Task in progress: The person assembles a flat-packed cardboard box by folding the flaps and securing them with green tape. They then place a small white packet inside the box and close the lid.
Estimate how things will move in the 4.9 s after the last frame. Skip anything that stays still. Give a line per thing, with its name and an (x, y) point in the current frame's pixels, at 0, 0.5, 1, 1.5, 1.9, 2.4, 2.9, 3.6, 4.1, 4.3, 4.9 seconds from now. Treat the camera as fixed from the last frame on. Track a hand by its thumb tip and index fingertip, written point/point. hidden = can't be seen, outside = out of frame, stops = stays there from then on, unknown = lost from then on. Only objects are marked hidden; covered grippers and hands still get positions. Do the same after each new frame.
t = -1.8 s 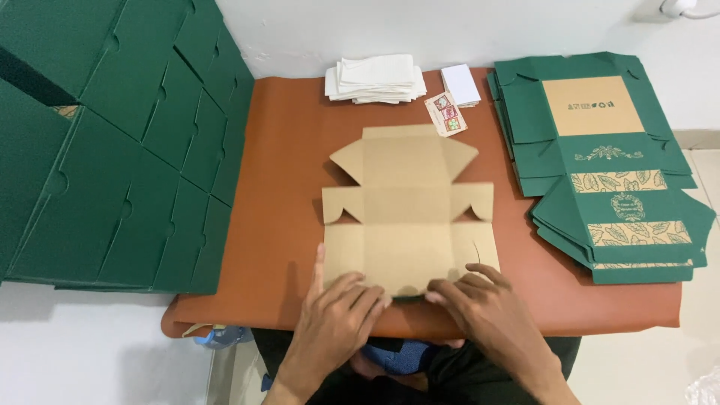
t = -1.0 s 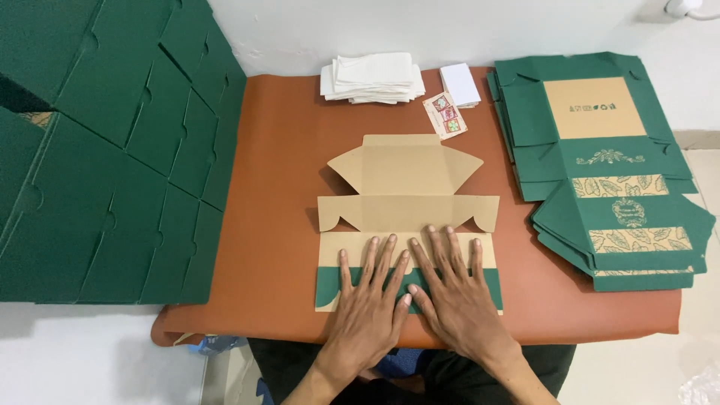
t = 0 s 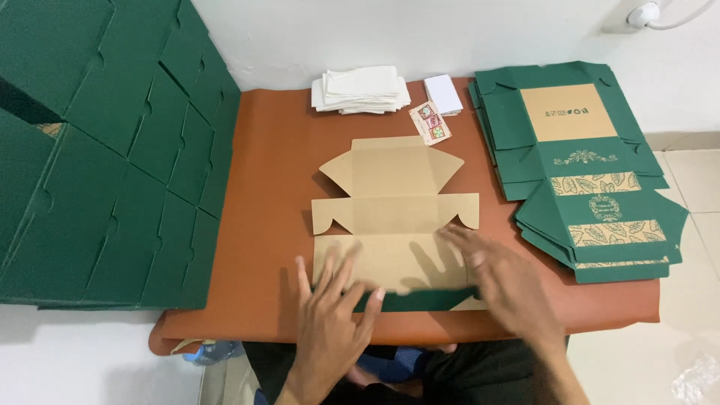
green and kraft cardboard box: (395, 233) (396, 247) stops
left hand: (383, 294)/(374, 298) (397, 324)/(384, 272) (397, 323)/(384, 271) (397, 321)/(383, 270) (404, 310)/(406, 280) (401, 309)/(406, 281) (401, 310)/(404, 281) (333, 273)/(348, 243) (328, 243)/(333, 226) (337, 248)/(335, 213) (355, 261)/(361, 240)
right hand: (473, 257)/(439, 231) (484, 232)/(469, 202) (453, 261)/(452, 232) (475, 240)/(469, 198) (430, 288)/(426, 249) (440, 309)/(435, 267) (428, 274)/(437, 260) (422, 295)/(432, 261) (422, 295)/(424, 256) (421, 292)/(421, 259) (422, 291)/(389, 271)

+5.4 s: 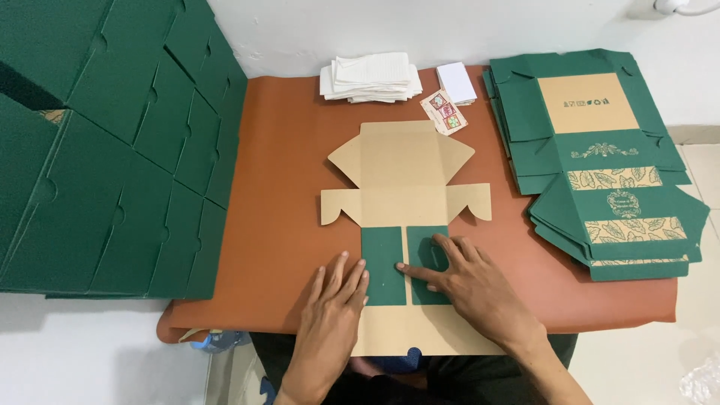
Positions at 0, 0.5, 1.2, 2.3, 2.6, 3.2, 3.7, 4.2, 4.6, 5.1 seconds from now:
green and kraft cardboard box: (404, 239) (405, 237) (403, 245) (438, 215) (433, 213) (435, 212) (435, 211) (436, 215) (433, 211) (423, 210)
left hand: (359, 304)/(367, 273) (404, 319)/(377, 265) (330, 291)/(327, 255) (370, 303)/(379, 289) (381, 261)/(389, 249) (401, 260)/(396, 252) (399, 270)/(404, 232) (404, 268)/(405, 233) stops
right hand: (431, 282)/(398, 264) (451, 246)/(428, 210) (477, 236)/(472, 194) (441, 247)/(435, 241) (426, 249)/(421, 243) (412, 257)/(405, 255) (417, 258)/(412, 238) (511, 281)/(481, 243) (458, 252)/(457, 245) (438, 261)/(441, 257)

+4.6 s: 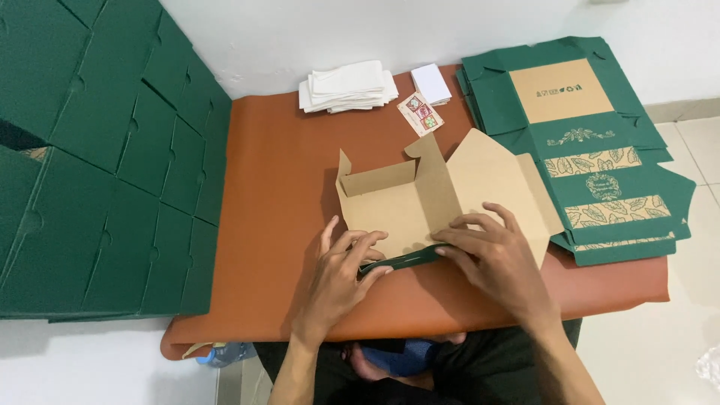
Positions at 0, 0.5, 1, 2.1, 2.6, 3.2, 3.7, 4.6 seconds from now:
green and kraft cardboard box: (411, 209) (401, 210) (399, 211) (383, 258) (373, 213) stops
left hand: (389, 268)/(387, 236) (390, 270)/(387, 238) (385, 270)/(381, 240) (369, 313)/(394, 298) (376, 254)/(384, 236) (379, 251)/(385, 223) (357, 282)/(374, 276) (370, 243)/(368, 235)
right hand: (439, 247)/(437, 241) (421, 258)/(424, 254) (401, 262)/(405, 251) (457, 220)/(419, 216) (423, 271)/(429, 268) (412, 241)/(416, 231) (411, 245)/(428, 227) (418, 242)/(427, 233)

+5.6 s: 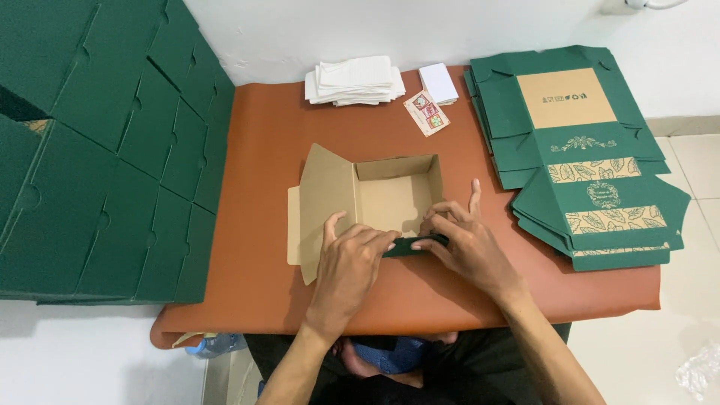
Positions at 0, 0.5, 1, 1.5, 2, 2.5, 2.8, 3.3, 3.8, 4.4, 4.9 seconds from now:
green and kraft cardboard box: (382, 208) (383, 207) (376, 218) (363, 218) (364, 219) (386, 235) stops
small printed packet with red pictures: (426, 113) (426, 113) (426, 113) (422, 111) (432, 108) (372, 224) stops
white folded napkin: (354, 72) (354, 72) (354, 72) (354, 72) (354, 72) (354, 72) (354, 72) (349, 74) (368, 41) (379, 238) (387, 197)
left hand: (389, 243)/(396, 237) (405, 250)/(403, 243) (366, 262)/(377, 261) (322, 263)/(347, 246) (328, 265)/(345, 244) (321, 276)/(345, 241) (325, 273)/(345, 240) (319, 277)/(342, 239) (319, 277)/(342, 240) (330, 268)/(340, 236) (309, 251)/(307, 221)
right hand: (418, 244)/(432, 236) (412, 247)/(418, 237) (422, 247)/(425, 235) (428, 141)/(427, 119) (449, 120)/(441, 116) (388, 212)/(380, 207) (390, 100)/(382, 88) (377, 80)/(380, 76) (388, 54)/(396, 55) (416, 235)/(416, 203) (433, 195)/(423, 158)

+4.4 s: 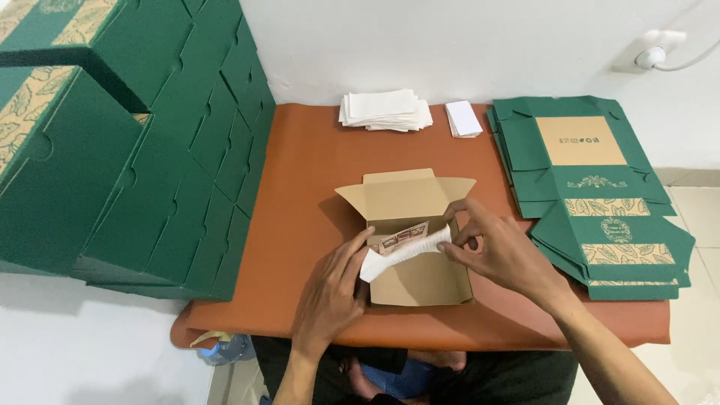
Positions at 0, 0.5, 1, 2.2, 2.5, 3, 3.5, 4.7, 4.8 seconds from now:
green and kraft cardboard box: (414, 247) (415, 248) (409, 241) (416, 195) (419, 193) (417, 192) stops
white folded napkin: (406, 252) (416, 215) (416, 215) (416, 215) (416, 215) (416, 215) (416, 215) hidden hidden
left hand: (361, 276)/(374, 245) (344, 257)/(343, 229) (386, 274)/(371, 199) (374, 186)/(381, 162) (380, 195)/(384, 174) (381, 202)/(383, 178) (377, 195)/(381, 173) (388, 214)/(401, 192) (389, 212)/(403, 196)
right hand: (443, 250)/(445, 221) (462, 215)/(452, 181) (454, 198)/(451, 171) (465, 179)/(457, 161) (465, 183)/(454, 171) (458, 190)/(449, 176) (464, 181)/(454, 166) (438, 214)/(429, 195) (438, 213)/(427, 197)

